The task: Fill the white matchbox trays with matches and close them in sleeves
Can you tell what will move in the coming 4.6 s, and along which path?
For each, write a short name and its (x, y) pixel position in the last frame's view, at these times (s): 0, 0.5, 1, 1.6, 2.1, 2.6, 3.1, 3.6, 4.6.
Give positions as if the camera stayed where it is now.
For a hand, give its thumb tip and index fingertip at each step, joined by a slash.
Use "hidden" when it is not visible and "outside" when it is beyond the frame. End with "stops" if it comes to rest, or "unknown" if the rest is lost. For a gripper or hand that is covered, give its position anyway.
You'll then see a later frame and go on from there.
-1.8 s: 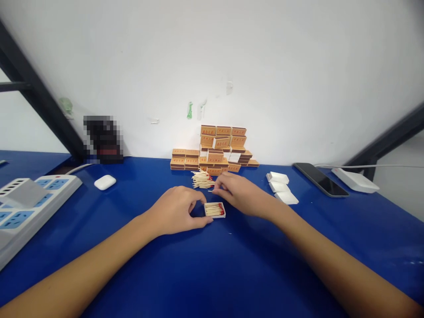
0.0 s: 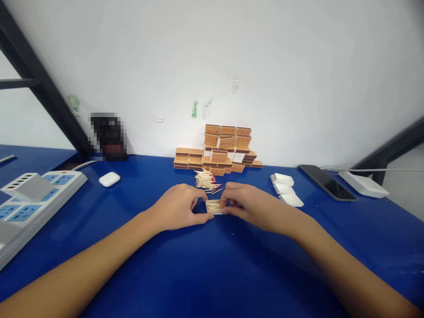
left hand: (212, 216)/(206, 208) (211, 216)/(205, 209) (211, 216)/(207, 207) (211, 217)/(207, 206) (211, 216)/(207, 207) (212, 216)/(207, 207) (213, 218)/(205, 212) (217, 222)/(219, 199) (217, 219)/(213, 207)

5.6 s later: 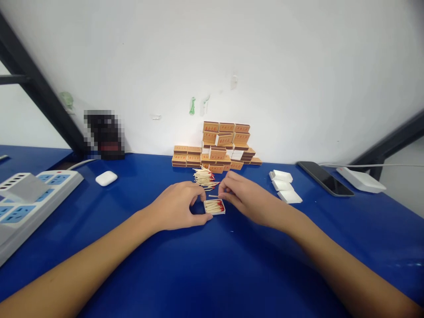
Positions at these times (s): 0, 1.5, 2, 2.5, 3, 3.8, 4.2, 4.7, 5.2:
pair of red-tipped matches: (214, 196) (217, 195) (220, 197) (216, 207) (214, 209) stops
right hand: (225, 192)/(224, 200) (219, 195)/(221, 197) (226, 195)/(227, 198) (224, 201)/(226, 206) (222, 206)/(222, 210) stops

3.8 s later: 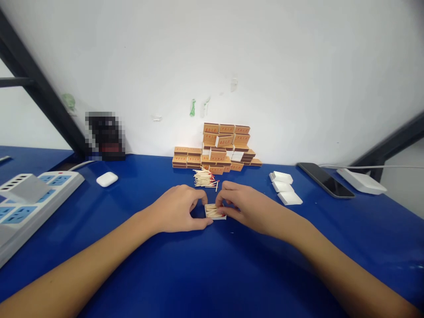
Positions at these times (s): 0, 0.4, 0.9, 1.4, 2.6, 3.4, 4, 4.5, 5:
pair of red-tipped matches: (213, 210) (213, 210) (213, 211) (213, 211) (213, 211) (211, 203) (213, 199) (215, 202) (217, 207)
left hand: (211, 221)/(205, 210) (211, 221)/(205, 210) (211, 222)/(205, 210) (212, 222)/(205, 210) (211, 222)/(205, 211) (216, 208)/(212, 205) (211, 201)/(210, 203) (212, 204)/(211, 207) (215, 209)/(211, 210)

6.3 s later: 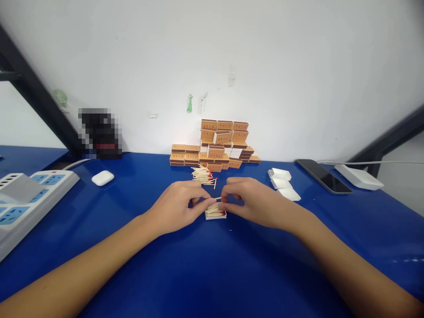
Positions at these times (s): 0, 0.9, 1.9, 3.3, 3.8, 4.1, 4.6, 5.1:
white matchbox tray with matches: (216, 212) (217, 210) (215, 209) (216, 206) (216, 204) (216, 204) (220, 198) (226, 188)
orange matchbox sleeve: (254, 159) (254, 159) (254, 159) (257, 159) (271, 148) (215, 187) (207, 183) (208, 187)
left hand: (214, 201)/(211, 207) (215, 213)/(211, 214) (214, 219)/(210, 205) (211, 213)/(205, 204) (213, 205)/(211, 186) (212, 198)/(212, 176) (204, 191)/(204, 178) (205, 195)/(207, 180)
right hand: (222, 206)/(227, 208) (232, 193)/(224, 194) (222, 193)/(223, 197) (259, 159)/(263, 160) (268, 149)/(275, 159) (218, 183)/(223, 193) (226, 205)/(223, 197) (231, 194)/(225, 184)

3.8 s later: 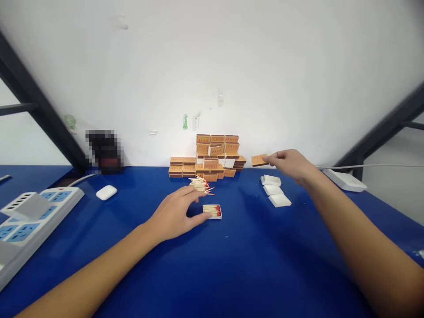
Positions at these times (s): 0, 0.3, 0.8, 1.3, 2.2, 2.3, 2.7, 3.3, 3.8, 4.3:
white matchbox tray with matches: (212, 212) (212, 212) (217, 207) (222, 197) (222, 195) (222, 195) (221, 190) (221, 192) (223, 195) (223, 195)
orange matchbox sleeve: (260, 160) (210, 198) (203, 194) (205, 197) (206, 196) (209, 197) (210, 193) (214, 196) (216, 197) (211, 196)
left hand: (210, 214)/(208, 196) (209, 207)/(208, 187) (201, 202)/(201, 188) (203, 205)/(205, 190) (205, 206)/(206, 189) (206, 208)/(207, 190) (210, 203)/(206, 190) (214, 207)/(212, 190) (214, 209)/(213, 190) (210, 207)/(211, 190)
right hand: (258, 160)/(266, 168) (213, 194)/(218, 202) (222, 214)/(219, 207) (226, 203)/(221, 194) (226, 200)/(222, 191) (225, 202)/(222, 193) (222, 202)/(220, 177) (219, 211)/(218, 181) (223, 204)/(215, 186) (224, 202)/(220, 190)

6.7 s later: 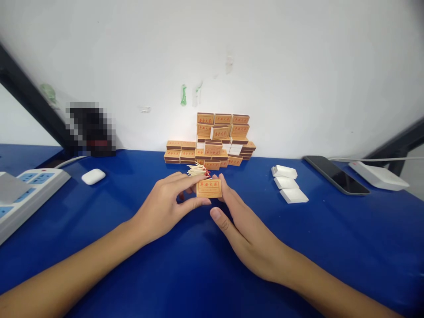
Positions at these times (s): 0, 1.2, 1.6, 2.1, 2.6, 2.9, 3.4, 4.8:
orange matchbox sleeve: (209, 188) (176, 144) (174, 141) stops
empty white matchbox tray: (286, 183) (286, 183) (286, 183) (286, 183) (286, 182) (210, 203) (200, 205) (211, 208)
small bunch of red-tipped matches: hidden hidden hidden hidden hidden hidden (198, 171) (225, 178)
left hand: (208, 200)/(209, 174) (181, 152)/(183, 146) (183, 154)/(181, 148) (187, 178)/(188, 180) (188, 182)/(189, 182) (201, 218)/(198, 189) (198, 219)/(193, 200) (207, 219)/(204, 204)
right hand: (212, 212)/(217, 171) (229, 189)/(221, 179) (233, 185)/(227, 183) (296, 156)/(297, 160) (283, 169)/(282, 165) (221, 208)/(216, 191) (201, 173)/(196, 171) (230, 183)/(231, 181)

